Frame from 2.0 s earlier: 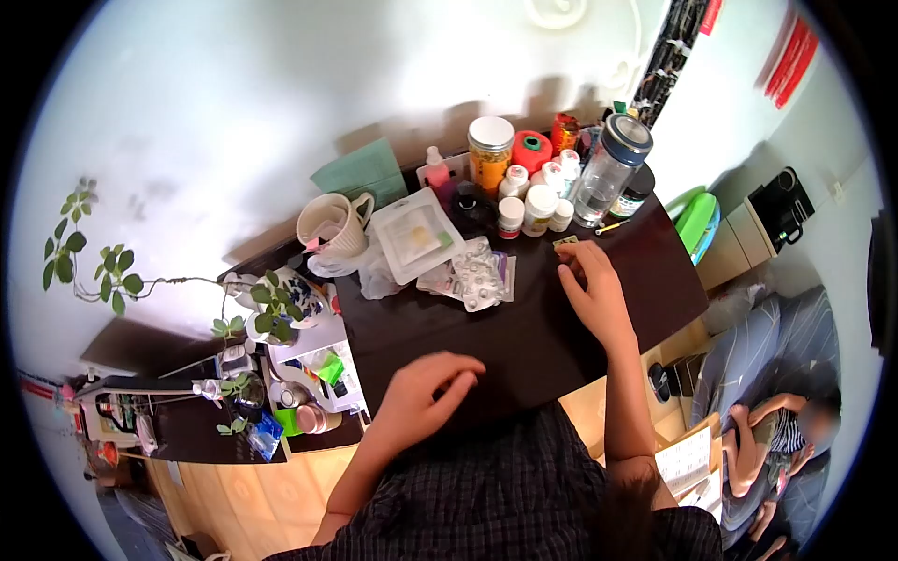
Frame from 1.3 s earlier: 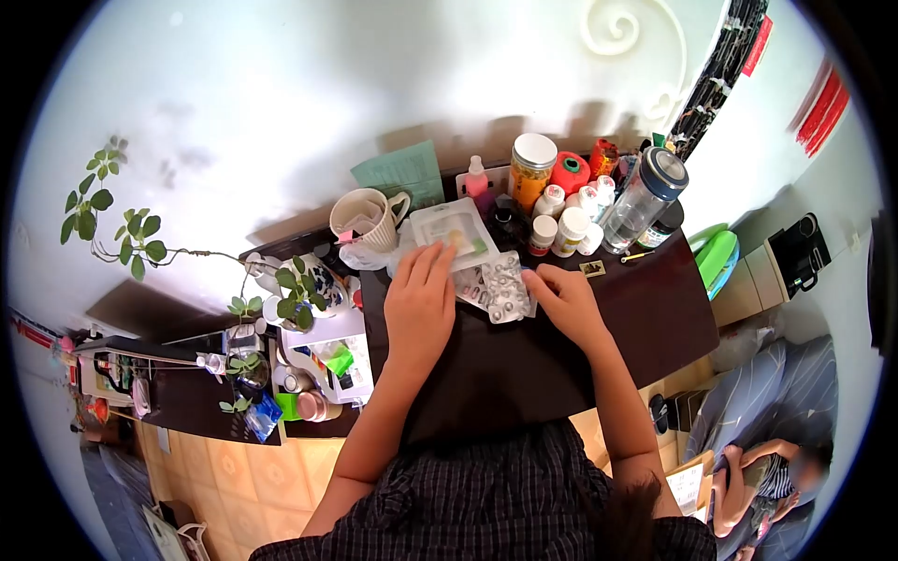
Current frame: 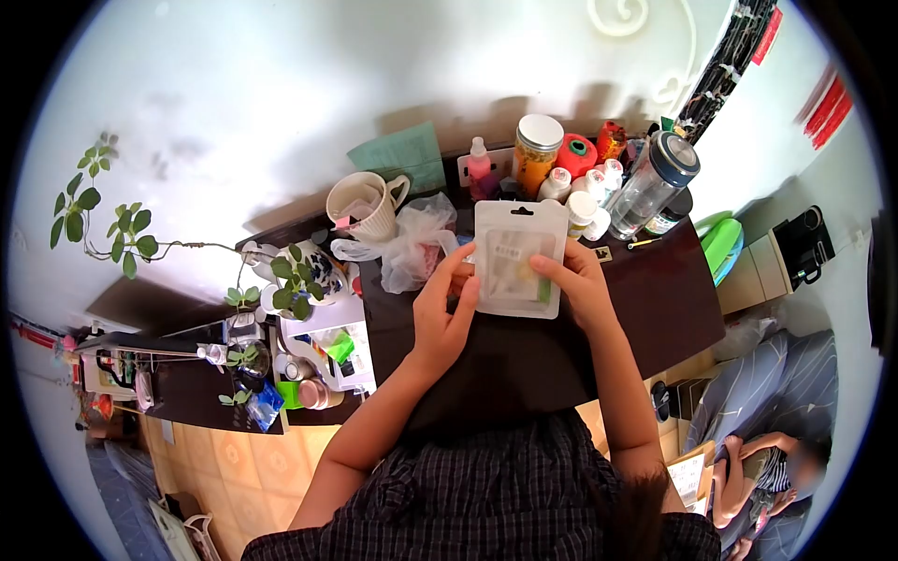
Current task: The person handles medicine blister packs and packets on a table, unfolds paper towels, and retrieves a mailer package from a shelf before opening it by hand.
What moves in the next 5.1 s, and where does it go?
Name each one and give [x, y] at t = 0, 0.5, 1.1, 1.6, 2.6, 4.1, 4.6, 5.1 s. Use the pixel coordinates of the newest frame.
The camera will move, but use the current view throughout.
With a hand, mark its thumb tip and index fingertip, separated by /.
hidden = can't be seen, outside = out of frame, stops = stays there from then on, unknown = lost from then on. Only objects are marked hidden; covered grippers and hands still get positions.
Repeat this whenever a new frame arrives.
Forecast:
white translucent zip pouch: [519, 259] [501, 289] [494, 333] [498, 340] [497, 304] [517, 338] [523, 341] [566, 329]
left hand: [473, 282]/[470, 249] [465, 276]/[468, 271] [491, 307]/[487, 301] [494, 313]/[486, 311] [466, 286]/[465, 287] [502, 313]/[497, 304] [499, 314]/[496, 310] [454, 271]/[458, 265]
right hand: [535, 261]/[526, 247] [527, 267]/[518, 259] [515, 308]/[525, 305] [519, 317]/[530, 312] [530, 280]/[535, 281] [515, 311]/[518, 297] [531, 313]/[532, 302] [567, 269]/[569, 273]

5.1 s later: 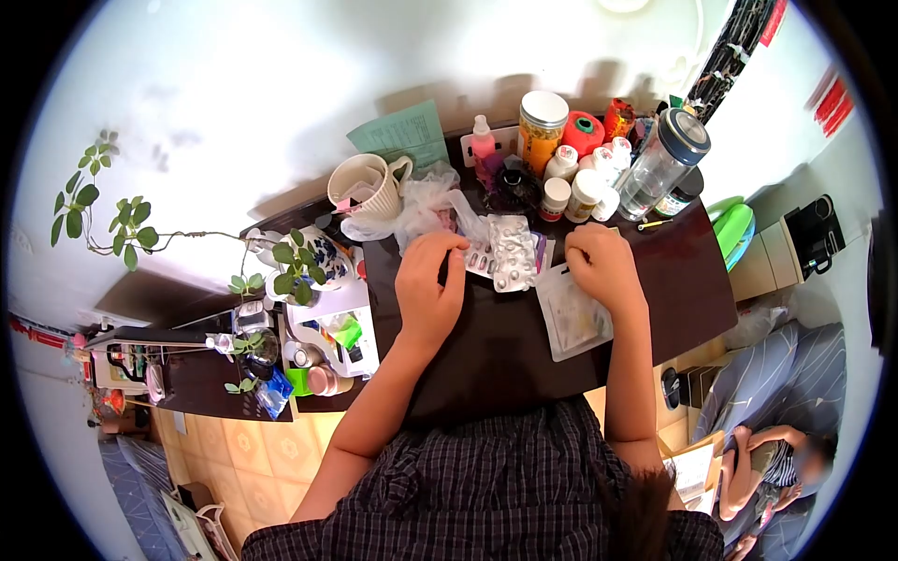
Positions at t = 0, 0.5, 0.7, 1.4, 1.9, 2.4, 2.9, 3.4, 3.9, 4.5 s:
silver blister packs of round tablets: [512, 252] [518, 255] [519, 254] [529, 254] [543, 247] [574, 242] [597, 229] [598, 231] [557, 235] [551, 252]
silver capsule blister pack: [480, 261] [484, 254] [486, 251] [496, 251] [498, 251] [490, 235] [488, 235] [493, 237] [499, 241] [499, 249]
left hand: [456, 251]/[462, 246] [482, 274]/[478, 238] [488, 274]/[480, 237] [496, 282]/[486, 233] [491, 274]/[483, 232] [475, 259]/[470, 254] [470, 255]/[471, 244] [474, 256]/[476, 244] [483, 258]/[481, 249] [488, 265]/[477, 275]
right hand: [574, 250]/[577, 254] [520, 261]/[534, 218] [524, 259]/[536, 217] [535, 252]/[543, 217] [548, 240]/[548, 204] [572, 227]/[552, 205] [600, 208]/[583, 216] [592, 216]/[553, 202] [561, 243]/[554, 193] [565, 227]/[555, 209]

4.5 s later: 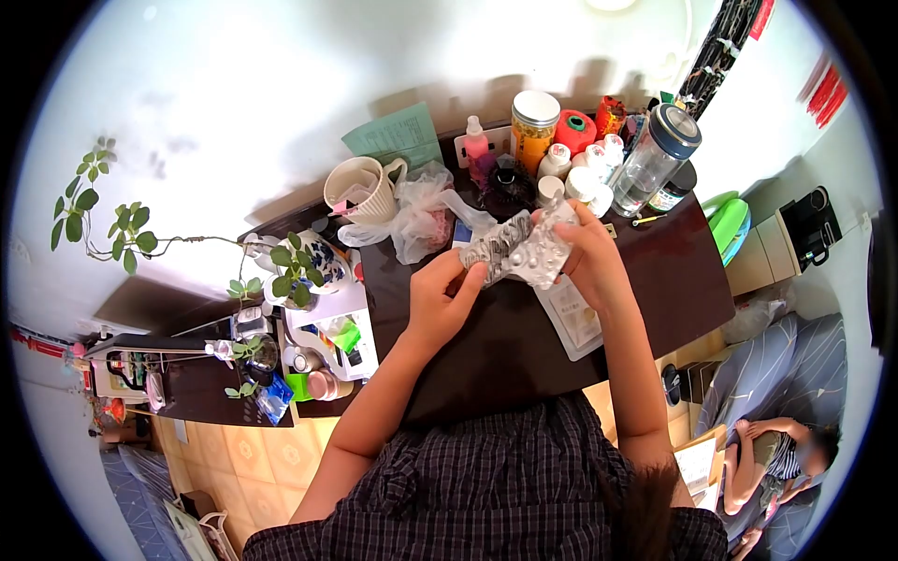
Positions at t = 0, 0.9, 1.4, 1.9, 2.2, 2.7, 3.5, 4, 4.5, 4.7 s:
silver blister packs of round tablets: [544, 245] [573, 227] [572, 228] [549, 229] [524, 243] [527, 247] [551, 228] [546, 234] [521, 270] [520, 271]
silver capsule blister pack: [494, 247] [527, 326] [527, 326] [527, 326] [527, 326] [527, 326] [532, 328] [538, 312] [511, 280] [513, 280]
small blister strip of tablets: hidden [510, 241] [508, 256] [512, 254] [514, 253] [518, 251] [552, 213] [539, 223] hidden hidden
left hand: [484, 263]/[473, 273] [485, 270]/[487, 239] [489, 273]/[489, 248] [456, 247]/[450, 236] [482, 265]/[498, 244] [499, 279]/[516, 253] [531, 340]/[535, 318] [525, 320]/[530, 309] [489, 272]/[490, 265] [490, 271]/[490, 263]
right hand: [558, 223]/[548, 206] [596, 204]/[582, 194] [596, 207]/[582, 194] [573, 216]/[574, 196] [548, 233]/[538, 218] [553, 228]/[537, 220] [582, 213]/[576, 199] [569, 220]/[567, 207] [528, 262]/[522, 247] [527, 266]/[518, 251]

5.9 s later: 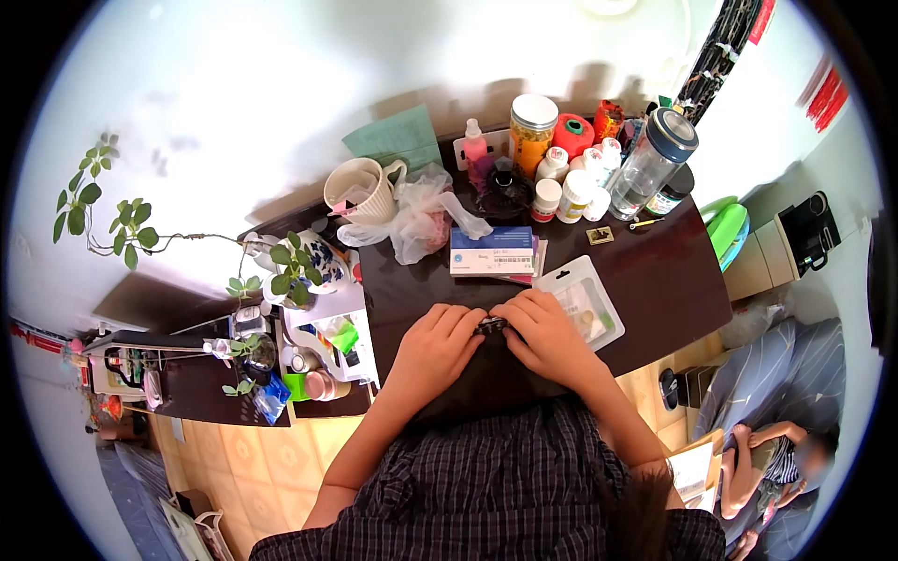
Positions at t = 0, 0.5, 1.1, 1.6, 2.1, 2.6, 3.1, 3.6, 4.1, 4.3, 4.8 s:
silver blister packs of round tablets: [491, 323] [506, 243] [546, 231] [568, 217] [586, 214] [586, 216] [594, 216] [510, 287] [498, 291] [496, 293] hidden
silver capsule blister pack: [491, 327] [504, 255] [545, 234] [574, 220] [598, 217] [596, 218] [603, 216] [507, 292] [496, 296] [494, 298] [506, 299]
stack of blue and white medicine boxes: [494, 252] [494, 252] [506, 265] [516, 274] [487, 239] [458, 245] [524, 273] [503, 255] [496, 253] [493, 258] [504, 278]
left hand: [479, 339]/[480, 315] [478, 260]/[459, 231] [486, 293]/[472, 230] [487, 299]/[485, 239] [502, 289]/[471, 237] [469, 297]/[494, 243] [508, 306]/[490, 251] [482, 298]/[473, 245] [469, 300]/[480, 257] [468, 300]/[486, 252] [491, 317]/[487, 252]
right hand: [511, 335]/[499, 314] [533, 261]/[529, 234] [565, 242]/[561, 224] [593, 237]/[582, 208] [610, 236]/[591, 196] [609, 236]/[593, 197] [614, 235]/[598, 197] [534, 283]/[529, 260] [519, 283]/[522, 261] [518, 286]/[519, 265] [513, 309]/[519, 253]

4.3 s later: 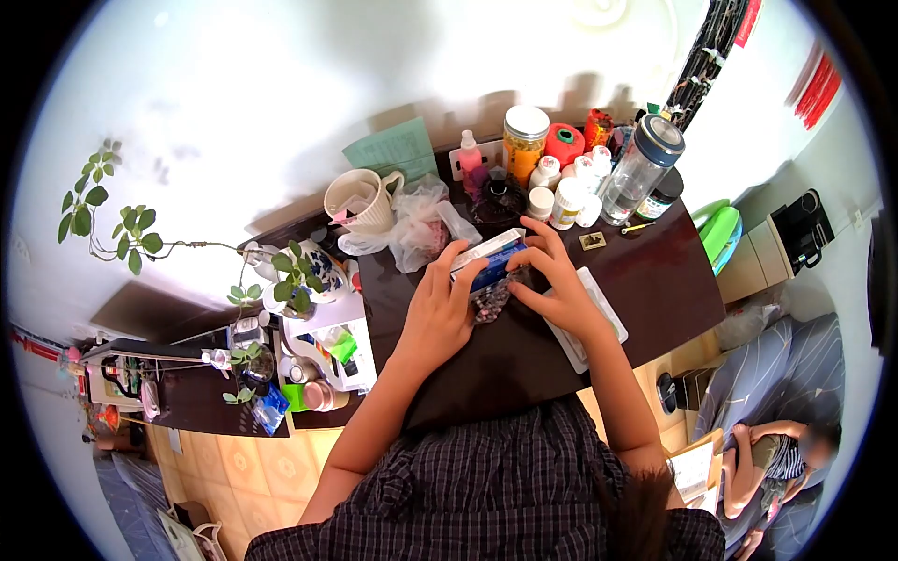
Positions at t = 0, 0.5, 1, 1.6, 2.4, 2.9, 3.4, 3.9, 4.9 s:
silver capsule blister pack: [491, 302] [503, 303] [502, 309] [493, 307] [493, 305] [497, 282] [494, 263] [495, 261] [498, 254]
stack of blue and white medicine boxes: [490, 261] [502, 280] [503, 276] [494, 279] [493, 280] [498, 266] [496, 267] [499, 270] [503, 265]
left hand: [465, 305]/[482, 258] [488, 321]/[483, 257] [490, 322]/[475, 252] [483, 317]/[464, 255] [483, 316]/[466, 261] [488, 289]/[457, 250] [465, 273]/[443, 244] [468, 300]/[450, 246] [474, 298]/[454, 244]
right hand: [513, 290]/[514, 269] [509, 313]/[514, 258] [508, 315]/[535, 243] [512, 313]/[536, 247] [515, 309]/[530, 250] [522, 279]/[531, 241] [522, 255]/[534, 230] [532, 252]/[536, 236] [545, 244]/[538, 234]

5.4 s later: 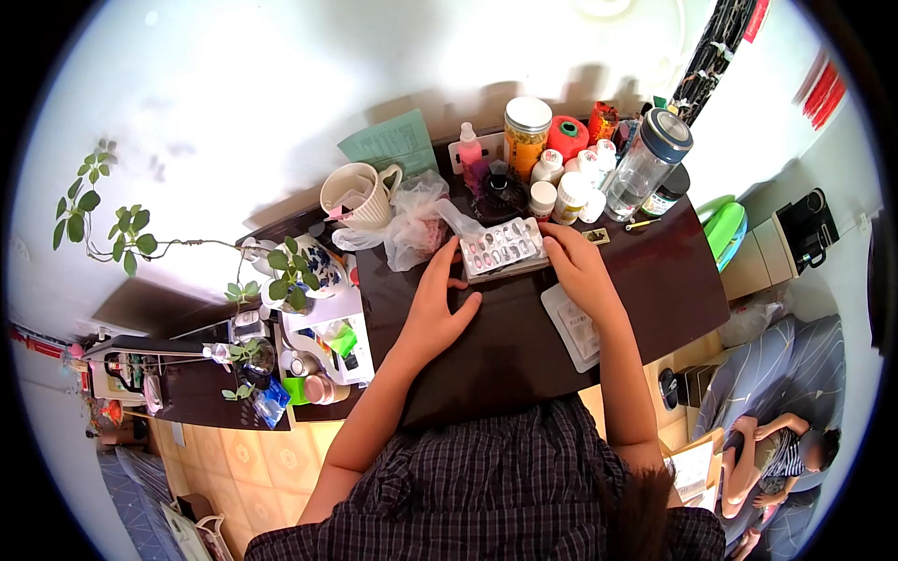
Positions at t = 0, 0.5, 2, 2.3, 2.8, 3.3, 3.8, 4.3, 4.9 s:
silver blister packs of round tablets: hidden hidden hidden hidden [509, 259] [464, 261] [450, 230] [444, 204] [446, 202]
silver capsule blister pack: [501, 245] [502, 246] [500, 247] [497, 249] [478, 261] [450, 241] [439, 211] [438, 189] [440, 187]
stack of blue and white medicine boxes: [504, 258] [504, 258] [505, 257] [500, 257] [493, 270] [464, 265] [452, 236] [449, 212] [450, 212]
thin plastic bag with pink contents: [415, 223] [415, 223] [431, 340] [424, 360] [417, 309] stops
left hand: [477, 295]/[456, 238] [417, 271]/[411, 239] [380, 351]/[391, 339] [391, 345]/[397, 343] [477, 332]/[475, 308] [456, 308]/[433, 267] [442, 278]/[426, 248] [432, 246]/[421, 230] [445, 233]/[431, 195]
right hand: [549, 240]/[545, 226] [548, 240]/[546, 224] [543, 245]/[544, 223] [542, 246]/[541, 224] [541, 253]/[532, 236] [513, 277]/[500, 265] [498, 282]/[488, 251] [490, 284]/[480, 252] [501, 280]/[492, 256]

